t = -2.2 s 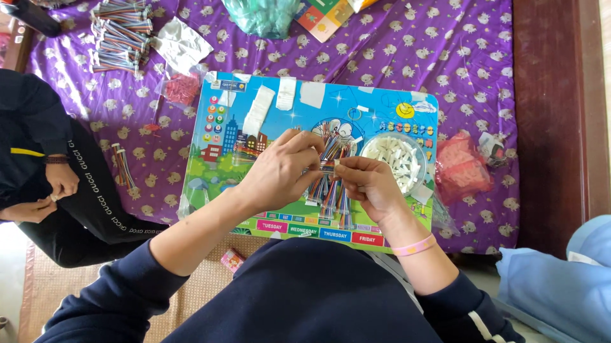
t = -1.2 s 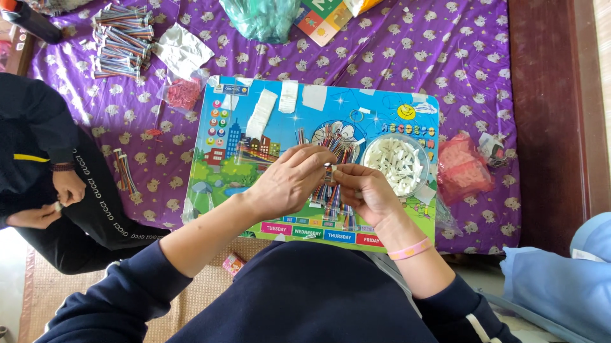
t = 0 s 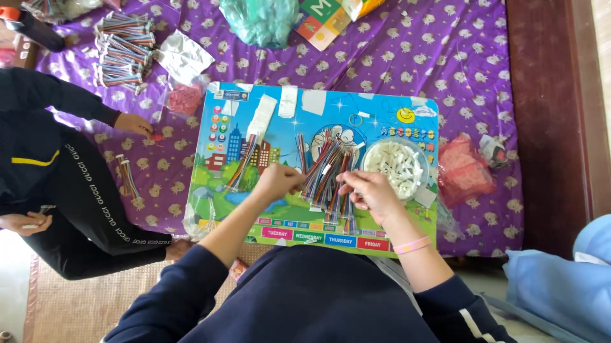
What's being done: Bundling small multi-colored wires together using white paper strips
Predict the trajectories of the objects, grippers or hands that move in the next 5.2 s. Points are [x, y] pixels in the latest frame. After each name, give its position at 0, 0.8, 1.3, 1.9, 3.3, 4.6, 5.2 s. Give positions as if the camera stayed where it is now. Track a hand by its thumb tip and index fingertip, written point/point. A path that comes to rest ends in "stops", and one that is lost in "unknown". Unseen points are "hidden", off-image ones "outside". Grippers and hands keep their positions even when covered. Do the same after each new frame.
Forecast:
multi-colored wire bundle: hidden [322, 152] [317, 178] [322, 183] [297, 186] [294, 195] [288, 197]
left hand: [308, 180]/[304, 187] [333, 148]/[342, 155] [334, 140]/[338, 147] [345, 157]/[341, 163] [328, 159]/[330, 168] [335, 191]/[338, 193] [329, 196]/[329, 199]
right hand: [345, 174]/[339, 178] [336, 194]/[334, 195] [357, 162]/[348, 170] [353, 142]/[345, 145] [352, 167]/[340, 148] [342, 187]/[334, 174] [349, 185]/[340, 177]

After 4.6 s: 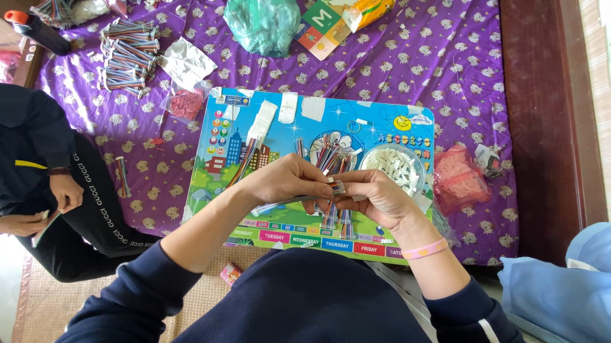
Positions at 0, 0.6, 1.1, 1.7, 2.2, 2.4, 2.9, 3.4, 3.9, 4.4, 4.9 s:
multi-colored wire bundle: [291, 198] [285, 200] [285, 201] [281, 199] [280, 200] [284, 200] [302, 199] [297, 195] [314, 189] [309, 179] [310, 184]
left hand: [331, 194]/[334, 197] [325, 199]/[325, 202] [324, 199]/[323, 202] [322, 194]/[324, 199] [324, 195]/[322, 205] [326, 194]/[326, 203] [319, 194]/[317, 208] [322, 191]/[325, 201] [323, 185]/[322, 194] [321, 181]/[313, 190] [315, 181]/[306, 190]
right hand: [339, 191]/[330, 179] [345, 190]/[337, 182] [343, 193]/[335, 183] [337, 189]/[333, 181] [334, 190]/[331, 183] [336, 188]/[333, 183] [336, 194]/[333, 188] [335, 191]/[333, 185] [331, 186]/[328, 182] stops

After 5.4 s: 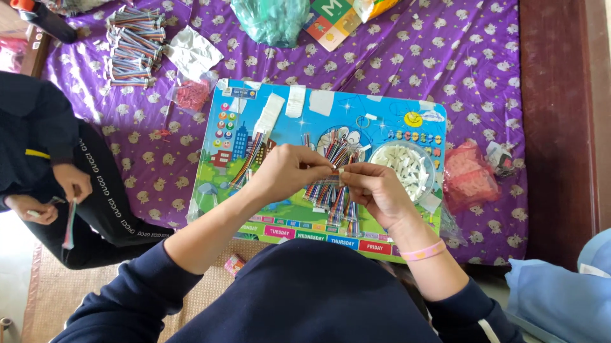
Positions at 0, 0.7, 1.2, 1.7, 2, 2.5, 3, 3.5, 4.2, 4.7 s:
multi-colored wire bundle: [320, 173] [318, 187] [309, 181] [262, 162] stops
multi-colored wire bundle: hidden hidden hidden hidden hidden [327, 148] [316, 156] [318, 199] [316, 193] [306, 191]
left hand: [328, 170]/[327, 172] [338, 175]/[330, 178] [320, 176]/[322, 177] [321, 192]/[307, 191] [312, 178]/[309, 182] [335, 177]/[337, 183] [323, 147]/[329, 154] [344, 167]/[342, 175] [342, 165]/[343, 170] [333, 163]/[337, 165]
right hand: [342, 176]/[339, 170] [346, 182]/[344, 175] [334, 174]/[332, 172] [364, 150]/[357, 156] [344, 180]/[337, 188] [327, 191]/[324, 192] [328, 200]/[327, 200] [340, 151]/[338, 159] [352, 148]/[345, 159] [354, 140]/[339, 141]

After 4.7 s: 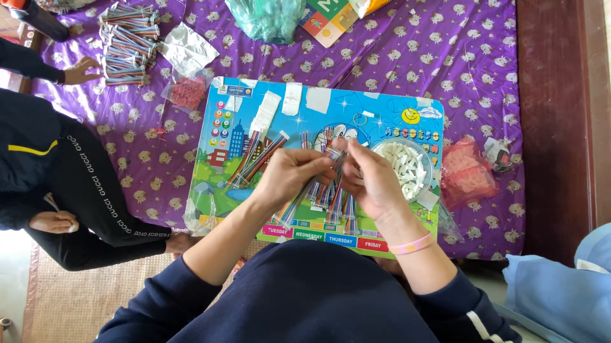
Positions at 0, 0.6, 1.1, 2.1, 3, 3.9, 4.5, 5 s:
multi-colored wire bundle: [304, 191] [290, 195] [225, 239] [259, 203] [290, 180] [275, 190] stops
left hand: [331, 162]/[335, 165] [311, 168]/[313, 170] [251, 208]/[254, 209] [276, 180]/[279, 181] [317, 156]/[320, 160] [318, 184]/[318, 188] stops
right hand: [352, 139]/[337, 140] [369, 147]/[358, 150] [294, 225]/[295, 217] [323, 173]/[332, 169] [330, 167]/[319, 160] [338, 174]/[330, 167] [336, 174]/[327, 167] [332, 177]/[326, 170]

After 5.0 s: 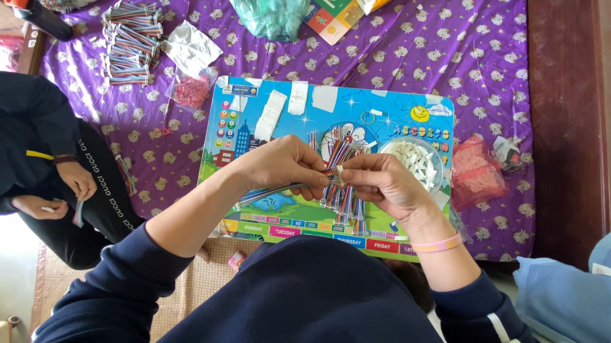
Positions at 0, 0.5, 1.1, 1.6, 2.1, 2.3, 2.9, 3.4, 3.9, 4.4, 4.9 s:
multi-colored wire bundle: [282, 189] [278, 194] [281, 188] [309, 176] [320, 160] [328, 158] [252, 160] stops
multi-colored wire bundle: hidden hidden hidden hidden hidden hidden hidden [340, 133] [342, 130] [326, 178] [318, 184]
left hand: [326, 185]/[329, 184] [328, 183]/[328, 187] [326, 171]/[325, 185] [321, 178]/[325, 187] [327, 162]/[321, 178] [329, 165]/[321, 176] [332, 195]/[318, 183] [346, 163]/[342, 171] [351, 142]/[355, 147] [360, 140]/[360, 150] [351, 153]/[352, 156]
right hand: [344, 175]/[338, 168] [337, 175]/[335, 168] [340, 176]/[336, 169] [334, 174]/[331, 168] [341, 167]/[340, 161] [338, 165]/[338, 162] [369, 155]/[362, 153] [341, 172]/[336, 172] [339, 181]/[337, 180] [366, 127]/[363, 145] [350, 131]/[346, 135]

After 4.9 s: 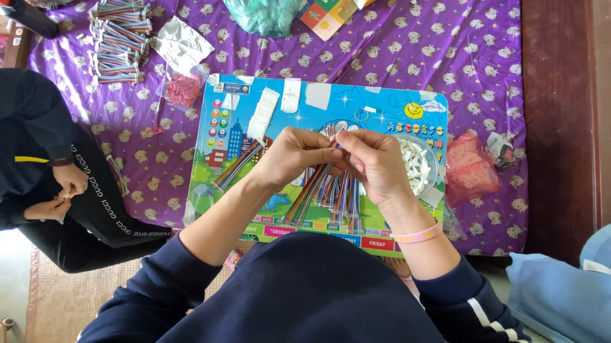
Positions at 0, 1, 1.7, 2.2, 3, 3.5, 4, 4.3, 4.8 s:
multi-colored wire bundle: [309, 186] [286, 186] [287, 195] [289, 199] [279, 194] [273, 195] [276, 203] stops
left hand: [342, 154]/[343, 157] [324, 160]/[325, 168] [329, 185]/[329, 190] [328, 196]/[330, 199] [318, 195]/[320, 195] [317, 193]/[316, 196] [320, 195]/[319, 199] [322, 197]/[322, 204] [315, 193]/[318, 204]
right hand: [341, 131]/[336, 135] [341, 155]/[325, 155] [334, 177]/[325, 174] [329, 185]/[317, 179] [338, 183]/[328, 177] [334, 185]/[326, 177] [334, 184]/[330, 178] [330, 189]/[327, 182] [328, 187]/[324, 180]

